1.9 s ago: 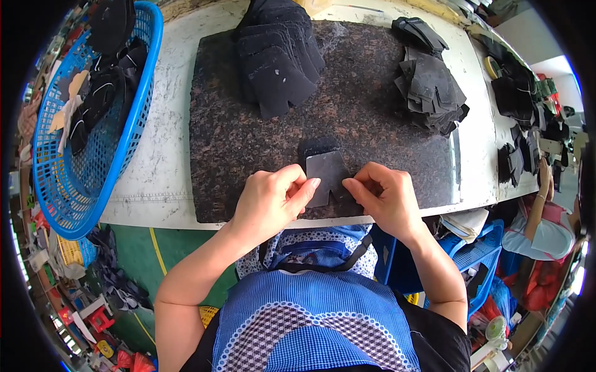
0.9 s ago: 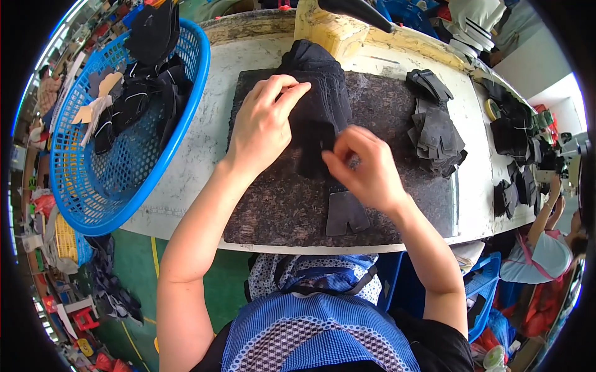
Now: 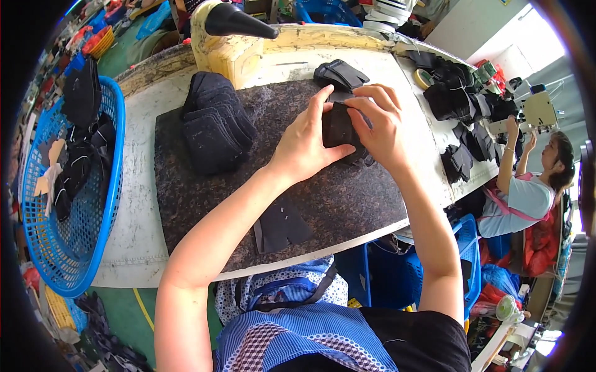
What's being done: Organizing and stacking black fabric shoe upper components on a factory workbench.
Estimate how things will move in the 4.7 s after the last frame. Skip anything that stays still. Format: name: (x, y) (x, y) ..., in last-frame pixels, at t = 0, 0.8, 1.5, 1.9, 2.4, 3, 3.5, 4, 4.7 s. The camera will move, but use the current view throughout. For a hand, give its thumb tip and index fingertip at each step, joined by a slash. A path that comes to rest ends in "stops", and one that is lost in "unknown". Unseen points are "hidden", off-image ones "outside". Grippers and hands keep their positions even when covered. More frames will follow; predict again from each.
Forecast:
small gray notched fabric piece: (339, 124) (285, 237) (282, 221) (274, 228) (274, 228) hidden hidden hidden hidden
black fabric shoe upper: hidden (207, 143) (207, 143) (215, 143) (216, 138) (274, 222) (271, 206) stops
small gray notched fabric piece: hidden hidden hidden hidden hidden (348, 125) (345, 125) (329, 253) (279, 227)
left hand: (352, 148)/(334, 90) (275, 240)/(266, 249) (268, 242)/(281, 227) (243, 217)/(250, 209) (208, 196)/(210, 191) (233, 173)/(235, 158) (354, 151)/(336, 88) (322, 265)/(315, 235) (271, 235)/(258, 245)
right hand: (358, 111)/(354, 101) (306, 240)/(313, 251) (303, 232)/(325, 223) (238, 160)/(226, 146) (232, 149)/(227, 143) (306, 226)/(301, 220) (352, 115)/(348, 96) (327, 244)/(326, 229) (293, 224)/(305, 228)

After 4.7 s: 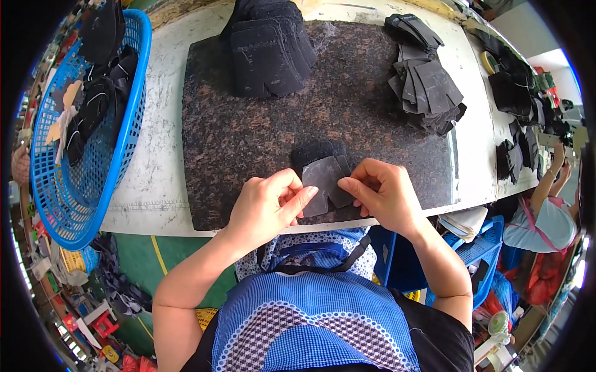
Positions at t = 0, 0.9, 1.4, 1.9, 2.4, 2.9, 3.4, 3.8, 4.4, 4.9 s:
small gray notched fabric piece: (326, 184) (338, 186) (338, 180) (341, 179) (333, 181) (330, 184) (330, 184) hidden hidden hidden
black fabric shoe upper: hidden hidden hidden (263, 69) (263, 69) (261, 59) (333, 91) (331, 188) stops
small gray notched fabric piece: hidden hidden hidden hidden hidden hidden hidden (426, 86) (473, 127) (315, 184)
right hand: (342, 184)/(353, 190) (373, 214)/(356, 197) (354, 206)/(358, 202) (354, 272)/(381, 265) (357, 212)/(359, 208) (287, 81)/(284, 71) (394, 112)/(386, 117) (447, 89)/(457, 75) (486, 131)/(487, 121) (331, 179)/(343, 182)

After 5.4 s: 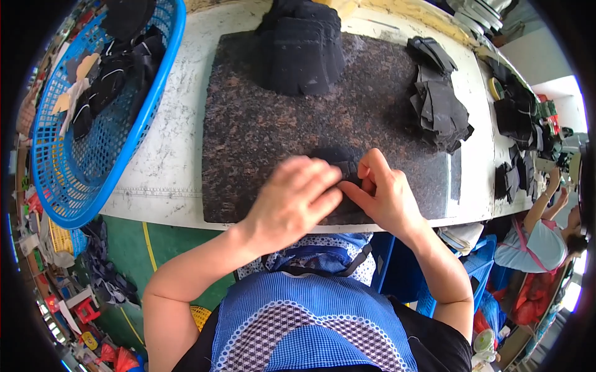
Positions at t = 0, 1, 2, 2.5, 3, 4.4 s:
stack of black fabric shoe uppers: (304, 58) (316, 57) (315, 91) stops
black fabric shoe upper: (297, 69) (368, 126) (349, 183) stops
small gray notched fabric piece: hidden hidden (440, 110) (441, 124) (344, 252) (339, 188)
black fabric shoe upper: hidden hidden hidden hidden (295, 92) (317, 105)
left hand: (322, 200)/(333, 187) (307, 74)/(288, 47) (278, 82)/(256, 52) (415, 155)/(433, 117) (337, 256)/(326, 269) (318, 153)/(317, 111)
right hand: (347, 184)/(363, 178) (387, 151)/(390, 125) (466, 144)/(466, 135) (448, 115)/(450, 112) (360, 261)/(358, 247) (312, 89)/(312, 90)

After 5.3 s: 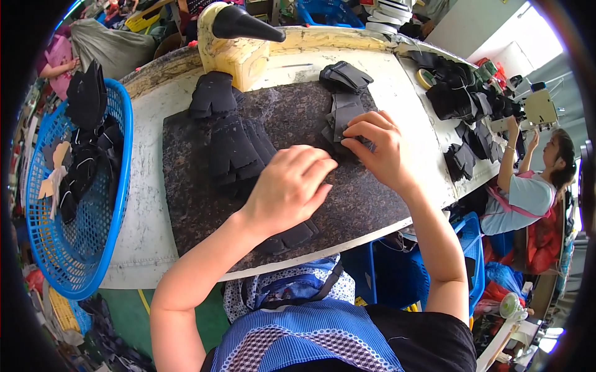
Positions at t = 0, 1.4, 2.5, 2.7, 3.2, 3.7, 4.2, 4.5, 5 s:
small gray notched fabric piece: (350, 135) (281, 228) (278, 230) hidden hidden hidden hidden hidden hidden
black fabric shoe upper: (231, 152) (231, 152) (263, 86) (267, 224) stops
small gray notched fabric piece: hidden hidden hidden (349, 122) (352, 135) (358, 125) (304, 258) (276, 243) (274, 225)
left hand: (325, 187)/(332, 166) (271, 233)/(261, 243) (258, 187)/(245, 159) (254, 166)/(247, 150) (335, 155)/(342, 114) (356, 180)/(357, 141) (299, 263)/(309, 261) (275, 247)/(280, 247) (273, 228)/(259, 242)
right hand: (349, 143)/(351, 133) (298, 231)/(310, 237) (298, 107)/(300, 112) (297, 247)/(291, 234) (347, 151)/(356, 130) (387, 119)/(382, 125) (325, 261)/(321, 249) (305, 242)/(306, 244) (296, 230)/(310, 238)

